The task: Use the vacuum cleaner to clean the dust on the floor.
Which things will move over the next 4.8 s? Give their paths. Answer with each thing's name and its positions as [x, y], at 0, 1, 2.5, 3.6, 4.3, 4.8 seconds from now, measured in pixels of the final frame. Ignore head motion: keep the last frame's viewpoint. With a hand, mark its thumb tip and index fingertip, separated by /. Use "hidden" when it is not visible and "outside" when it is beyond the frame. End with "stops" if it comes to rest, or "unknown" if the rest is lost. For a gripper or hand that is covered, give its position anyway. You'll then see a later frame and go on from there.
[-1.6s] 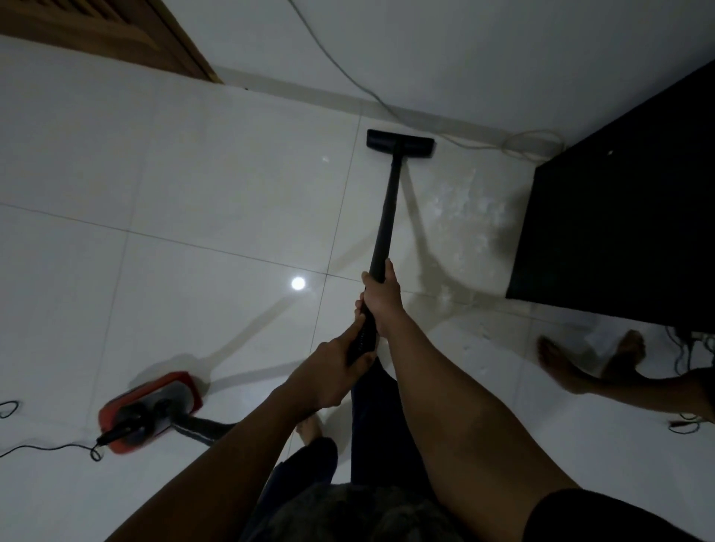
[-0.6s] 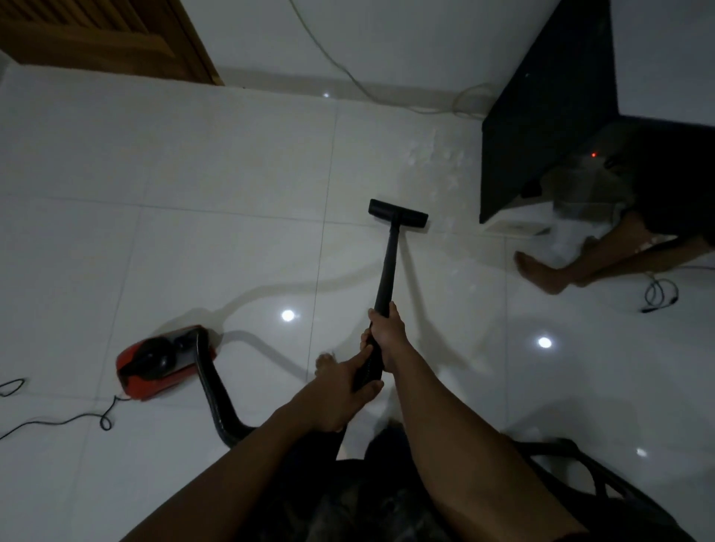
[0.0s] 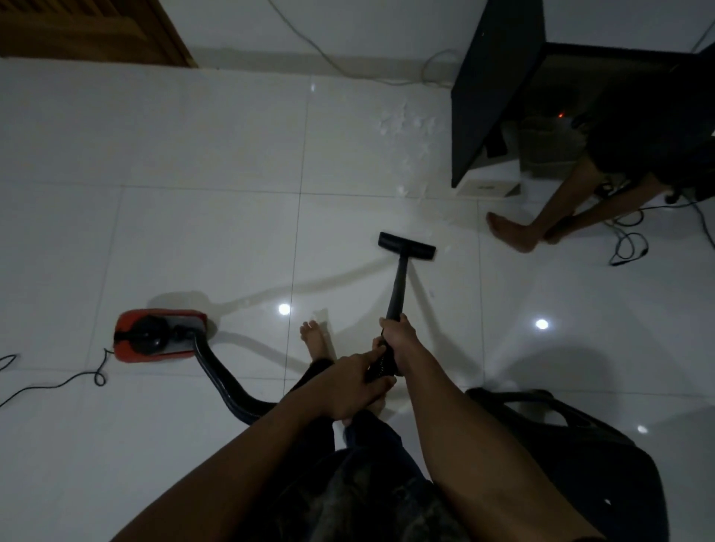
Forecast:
black vacuum tube with floor nozzle and hose: [397, 300] [375, 200] [361, 47] [367, 40] [366, 48] [362, 131]
left hand: [393, 374]/[394, 353] [379, 238]/[379, 234] [372, 65]/[362, 58] [374, 50]/[363, 47] [367, 68]/[360, 57] [358, 168]/[358, 152]
right hand: [382, 322]/[394, 314] [367, 231]/[379, 227] [354, 88]/[366, 89] [359, 76]/[368, 79] [356, 89]/[368, 90] [352, 170]/[367, 167]

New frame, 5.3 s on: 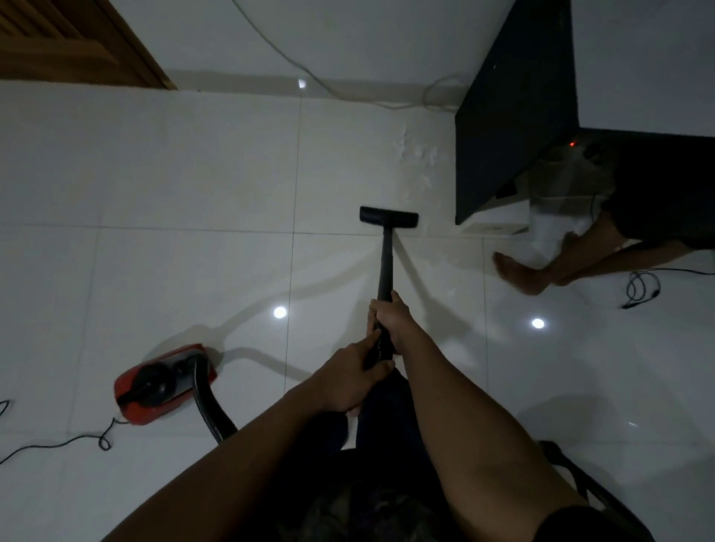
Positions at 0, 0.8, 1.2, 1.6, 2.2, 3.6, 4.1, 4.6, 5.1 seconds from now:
black vacuum tube with floor nozzle and hose: [385, 282] [415, 158] [419, 143] [424, 127] [414, 138] [359, 364] [415, 394] [462, 312] [457, 236]
left hand: [393, 356]/[390, 323] [423, 211]/[409, 190] [429, 191]/[415, 173] [431, 175]/[418, 156] [424, 179]/[410, 163] [332, 472]/[344, 438] [408, 499]/[412, 482] [494, 397]/[486, 368] [479, 289]/[471, 280]
right hand: [375, 304]/[386, 293] [399, 193]/[412, 187] [403, 177]/[416, 171] [409, 162]/[422, 157] [403, 170]/[413, 166] [347, 370]/[363, 357] [399, 397]/[407, 392] [442, 333]/[445, 324] [440, 259]/[446, 254]

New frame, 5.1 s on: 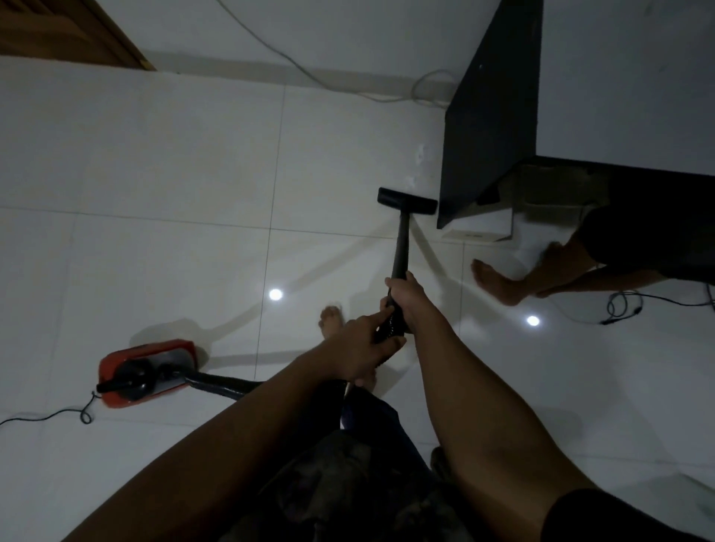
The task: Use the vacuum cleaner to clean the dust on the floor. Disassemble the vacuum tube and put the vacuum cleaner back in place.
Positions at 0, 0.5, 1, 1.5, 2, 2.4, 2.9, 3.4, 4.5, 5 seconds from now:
black vacuum tube with floor nozzle and hose: [400, 265] [398, 196] [406, 141] [409, 127] [414, 123] [415, 129] [398, 113] [315, 121] outside outside
left hand: [401, 333]/[400, 319] [392, 261]/[395, 236] [397, 220]/[387, 201] [396, 213]/[387, 194] [405, 221]/[394, 195] [412, 210]/[402, 186] [391, 190]/[380, 169] [306, 192]/[299, 168] outside outside
right hand: [389, 283]/[398, 275] [384, 228]/[398, 222] [392, 183]/[407, 180] [398, 166]/[411, 164] [399, 173]/[412, 171] [403, 176]/[417, 169] [384, 164]/[401, 158] [311, 167]/[327, 156] outside outside

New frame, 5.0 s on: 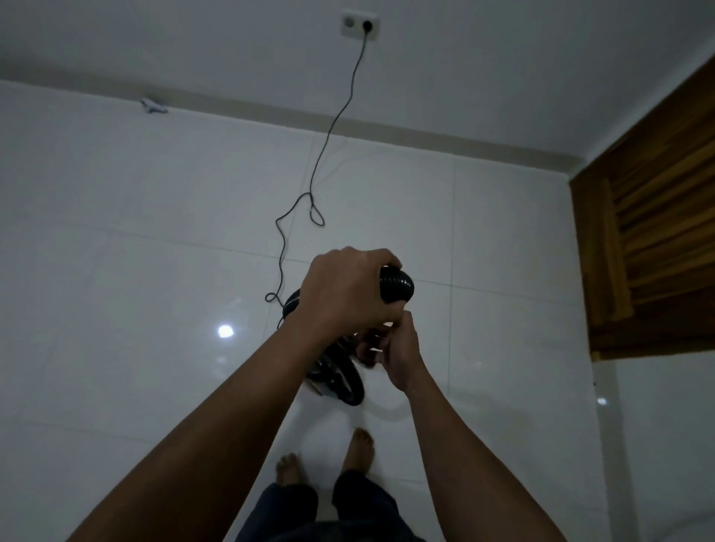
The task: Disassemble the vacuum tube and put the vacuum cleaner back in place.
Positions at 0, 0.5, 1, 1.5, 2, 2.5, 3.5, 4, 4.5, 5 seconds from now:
red and black vacuum cleaner body: [322, 363] [322, 363] [322, 363] [322, 363] [318, 353] [319, 351] [320, 357] [318, 354] [317, 352] [304, 341]
black vacuum tube with floor nozzle and hose: [380, 333] [367, 305] [395, 286] [396, 295] [407, 274] [406, 275] [409, 285] [416, 287] stops
left hand: [403, 298]/[398, 262] [354, 271]/[330, 232] [353, 322]/[346, 313] [352, 345]/[350, 333] [320, 339]/[312, 332] [315, 337]/[315, 334] [334, 355]/[327, 343] [330, 366]/[324, 338] [330, 363]/[324, 334] [323, 343]/[312, 324]
right hand: [391, 311]/[367, 325] [361, 296]/[367, 302] [368, 307]/[374, 305] [362, 325]/[371, 319] [365, 321]/[374, 315] [365, 322]/[375, 315] [371, 323]/[379, 316] stops

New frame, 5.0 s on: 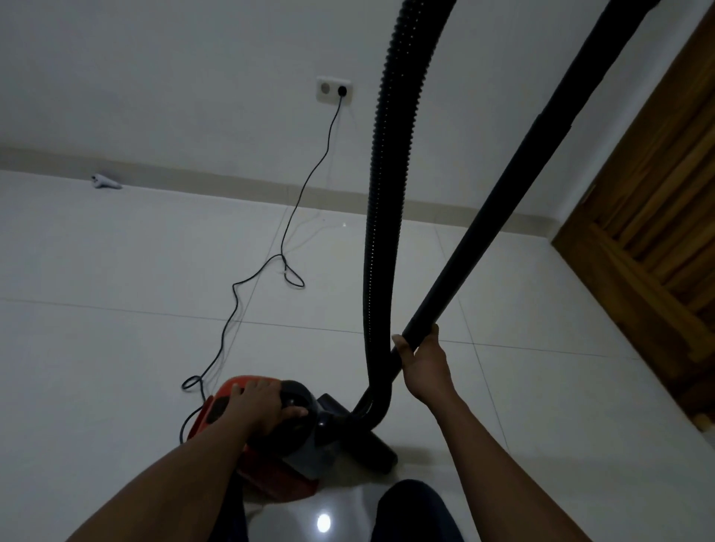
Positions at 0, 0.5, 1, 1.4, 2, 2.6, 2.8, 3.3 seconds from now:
red and black vacuum cleaner body: [268, 434] [252, 422] [264, 266] [377, 123] [484, 85] [540, 133] [540, 162] [528, 203]
black vacuum tube with floor nozzle and hose: [475, 244] [500, 231] outside outside outside [651, 78] [634, 116] [600, 164]
left hand: [306, 409]/[284, 385] [296, 398]/[276, 388] [325, 182]/[305, 199] [446, 26]/[398, 90] [524, 37]/[501, 67] [571, 107]/[550, 120] [564, 139]/[550, 147] [546, 185]/[535, 189]
right hand: [397, 333]/[415, 324] [410, 310]/[426, 309] [525, 67]/[541, 94] outside/[594, 18] outside/[619, 13] [627, 84]/[632, 93] [615, 120]/[620, 127] [589, 162]/[592, 173]

